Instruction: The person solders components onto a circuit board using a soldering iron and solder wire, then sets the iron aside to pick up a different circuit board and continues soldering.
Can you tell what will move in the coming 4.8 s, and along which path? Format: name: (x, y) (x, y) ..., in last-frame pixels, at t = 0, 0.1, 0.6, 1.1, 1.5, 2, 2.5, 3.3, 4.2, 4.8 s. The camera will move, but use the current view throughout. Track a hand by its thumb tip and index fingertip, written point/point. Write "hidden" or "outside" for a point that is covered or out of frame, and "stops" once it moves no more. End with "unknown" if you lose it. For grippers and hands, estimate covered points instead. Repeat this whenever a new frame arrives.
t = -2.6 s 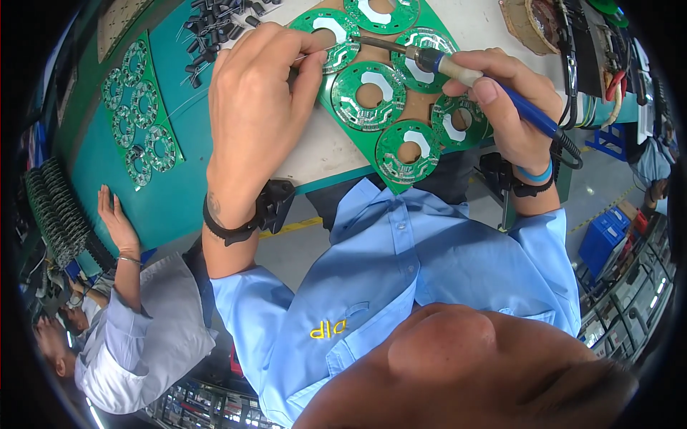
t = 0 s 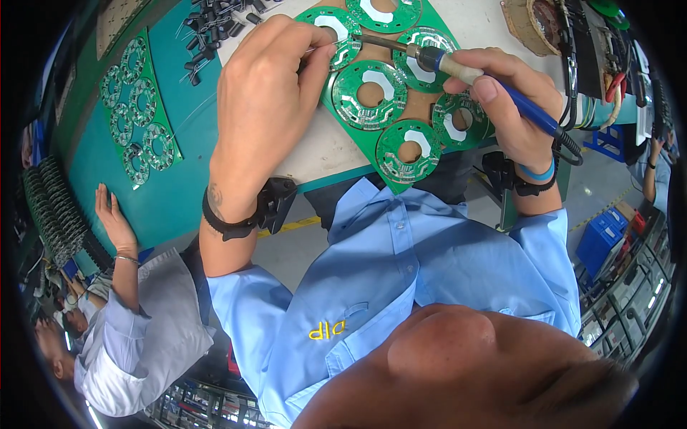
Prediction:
blue-handled soldering iron: (464, 72) (466, 71) (484, 86) (556, 83) (491, 62) (471, 50) (470, 45) hidden (480, 52) (555, 91)
thin silver solder wire: (312, 49) (312, 50) (307, 46) (308, 42) (315, 51) (318, 50) (322, 50) (324, 48) (318, 46) (292, 36)
left hand: (324, 48)/(324, 40) (326, 50)/(325, 42) (325, 49)/(322, 41) (316, 43)/(315, 36) (323, 52)/(325, 44) (326, 55)/(325, 47) (329, 54)/(326, 49) (335, 50)/(335, 41) (329, 44)/(326, 38) (307, 31)/(301, 27)
right hand: (475, 81)/(453, 58) (475, 80)/(455, 56) (505, 102)/(487, 73) (554, 100)/(555, 68) (514, 65)/(500, 46) (491, 51)/(479, 37) (492, 48)/(475, 33) unknown

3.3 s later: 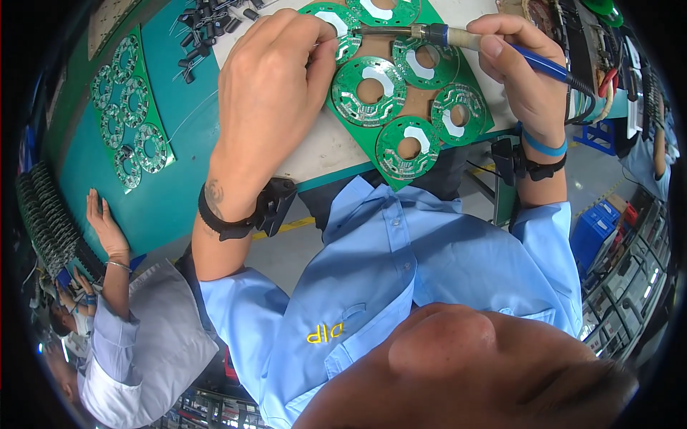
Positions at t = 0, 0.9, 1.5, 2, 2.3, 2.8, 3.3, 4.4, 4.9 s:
blue-handled soldering iron: hidden (475, 47) (551, 85) (505, 91) (478, 83) (464, 76) (460, 81) (459, 85) (458, 87)
thin silver solder wire: (319, 43) (313, 41) (287, 30) (304, 20) (316, 22) (319, 23) (319, 24) (327, 28) (325, 26)
left hand: (331, 45)/(330, 36) (324, 39)/(321, 33) (303, 25)/(296, 21) (317, 16)/(319, 7) (325, 21)/(330, 12) (327, 27)/(327, 18) (327, 26)/(328, 19) (334, 31)/(336, 20) (333, 30)/(335, 18)

